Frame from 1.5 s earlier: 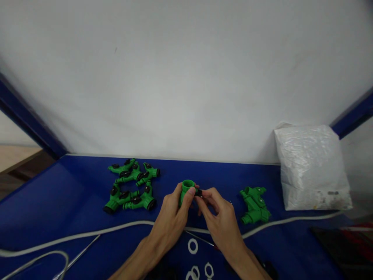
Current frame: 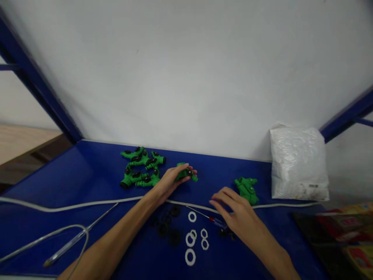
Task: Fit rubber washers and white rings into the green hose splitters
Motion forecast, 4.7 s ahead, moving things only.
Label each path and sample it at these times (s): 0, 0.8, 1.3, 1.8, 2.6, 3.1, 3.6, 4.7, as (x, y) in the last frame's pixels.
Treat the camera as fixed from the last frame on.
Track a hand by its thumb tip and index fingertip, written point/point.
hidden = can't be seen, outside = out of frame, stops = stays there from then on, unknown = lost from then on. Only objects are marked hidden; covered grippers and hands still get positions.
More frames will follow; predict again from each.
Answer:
red-handled screwdriver: (212, 219) (219, 192) (209, 168) (207, 172) (201, 171) (198, 169) (200, 169) (199, 172)
right hand: (211, 200)/(207, 200) (223, 198)/(216, 190) (205, 168)/(205, 170) (202, 173)/(202, 174) (202, 171)/(197, 174) (200, 170)/(195, 167) (200, 170)/(197, 170) (207, 178)/(194, 170)

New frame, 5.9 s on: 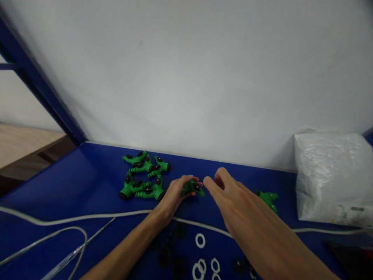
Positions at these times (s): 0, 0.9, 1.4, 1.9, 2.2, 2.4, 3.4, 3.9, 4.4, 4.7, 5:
green Y-shaped hose splitter: (192, 187) (192, 188) (191, 187) (191, 187) (191, 187) (190, 187) (188, 185) (185, 182) stops
red-handled screwdriver: hidden hidden (205, 192) (205, 190) (209, 190) (207, 190) (206, 189) (218, 199) (219, 195) (213, 195) (220, 195)
right hand: (219, 197)/(202, 187) (225, 203)/(200, 186) (215, 196)/(203, 191) (219, 197)/(199, 185) (213, 191)/(205, 187) (216, 195)/(203, 186) (217, 197)/(201, 183) (216, 201)/(217, 204) (233, 208)/(217, 194) (235, 204)/(215, 198) (219, 195)/(216, 198)

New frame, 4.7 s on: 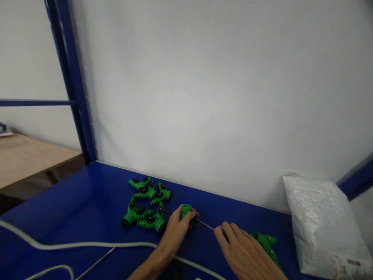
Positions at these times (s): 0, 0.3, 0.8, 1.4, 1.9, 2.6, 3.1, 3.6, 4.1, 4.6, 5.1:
red-handled screwdriver: (214, 229) (220, 230) (220, 230) (213, 230) (212, 233) (211, 230) (210, 229) (217, 237) (222, 239) (217, 234) (215, 230)
right hand: (235, 241)/(215, 232) (219, 231)/(217, 233) (229, 236)/(219, 224) (229, 239)/(212, 227) (211, 234)/(207, 243) (230, 248)/(210, 231) (228, 244)/(209, 228) (212, 239)/(208, 231) (216, 241)/(210, 239) (232, 244)/(209, 226) (221, 237)/(210, 229)

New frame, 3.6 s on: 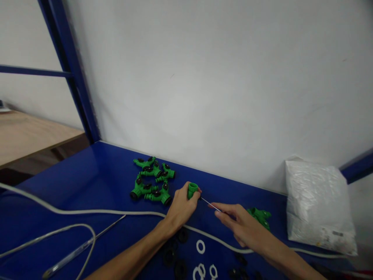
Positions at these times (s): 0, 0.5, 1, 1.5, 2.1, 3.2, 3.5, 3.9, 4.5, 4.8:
red-handled screwdriver: (218, 209) (223, 211) (219, 207) (216, 204) (218, 206) (218, 204) (223, 206) (224, 209) (224, 213) (245, 243)
right hand: (214, 211)/(210, 205) (218, 212)/(212, 211) (232, 215)/(212, 200) (222, 209)/(212, 203) (217, 207)/(210, 204) (220, 208)/(210, 202) (235, 213)/(216, 202) (222, 210)/(215, 210) (220, 212)/(222, 224) (237, 252)/(237, 256)

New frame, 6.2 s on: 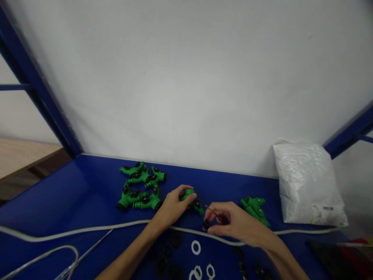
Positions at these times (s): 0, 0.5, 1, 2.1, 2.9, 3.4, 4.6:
red-handled screwdriver: (219, 217) (226, 195) (223, 201) (215, 214) (212, 222) (209, 227) (211, 211)
small black valve knob: (206, 225) (211, 196) (207, 201) (200, 204) (202, 204) (204, 205) (200, 206)
left hand: (195, 194)/(194, 189) (192, 191)/(195, 187) (196, 184)/(201, 191) (198, 187)/(202, 192) (200, 188)/(202, 193) (200, 189)/(203, 197) (198, 188)/(199, 187)
right hand: (208, 231)/(206, 224) (212, 198)/(208, 194) (207, 205)/(209, 200) (200, 211)/(196, 202) (203, 213)/(194, 204) (210, 215)/(192, 207) (198, 212)/(198, 204)

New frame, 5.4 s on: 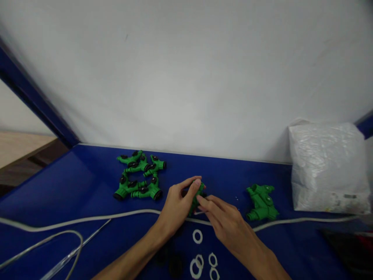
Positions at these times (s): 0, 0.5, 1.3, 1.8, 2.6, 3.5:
green Y-shaped hose splitter: (196, 197) (197, 197) (201, 189) (196, 188) (190, 189) (191, 191)
red-handled screwdriver: (203, 212) (209, 206) (220, 197) (212, 200) (226, 207) (212, 200)
small black valve knob: (203, 198) (204, 196) (209, 189) (206, 187) (194, 188) (194, 191)
left hand: (200, 181)/(202, 178) (200, 181)/(202, 175) (208, 185)/(206, 174) (205, 185)/(204, 180) (195, 180)/(200, 177) (196, 184)/(200, 178)
right hand: (207, 210)/(192, 201) (204, 203)/(207, 216) (206, 191)/(205, 211) (196, 199)/(204, 208) (235, 218)/(216, 202) (239, 213)/(214, 200)

